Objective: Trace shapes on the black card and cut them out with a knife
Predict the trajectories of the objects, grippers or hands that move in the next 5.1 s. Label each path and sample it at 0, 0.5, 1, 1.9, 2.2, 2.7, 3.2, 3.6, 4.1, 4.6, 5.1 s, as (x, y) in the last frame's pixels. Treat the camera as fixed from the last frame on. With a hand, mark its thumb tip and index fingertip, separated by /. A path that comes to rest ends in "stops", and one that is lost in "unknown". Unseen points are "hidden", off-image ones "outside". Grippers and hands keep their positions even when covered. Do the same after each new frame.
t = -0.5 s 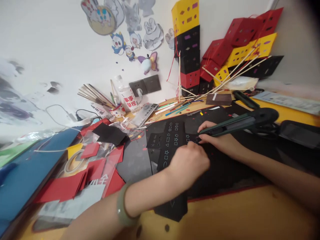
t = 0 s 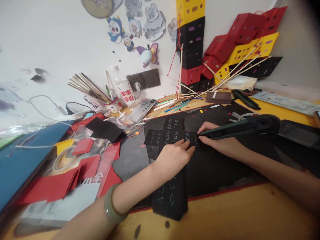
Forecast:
black card with traced shapes: (171, 159) (170, 159) (170, 158) (171, 158) (170, 159) (200, 159) (213, 174) (211, 174) (209, 173) stops
dark green utility knife: (239, 128) (240, 131) (240, 129) (245, 116) (245, 116) (281, 100) (223, 125) (220, 132) (220, 134) (221, 138) (220, 135)
left hand: (188, 153)/(193, 148) (187, 152)/(193, 147) (186, 152)/(191, 148) (196, 151)/(192, 135) (194, 152)/(192, 130) (182, 125)/(175, 130) (180, 157)/(171, 155) (182, 157)/(175, 146) stops
right hand: (200, 137)/(200, 136) (200, 138)/(201, 137) (201, 139)/(202, 138) (205, 126)/(204, 124) (204, 126)/(204, 125) (222, 108)/(224, 106) (187, 138)/(187, 137) (187, 143)/(187, 143) (187, 144)/(186, 145) stops

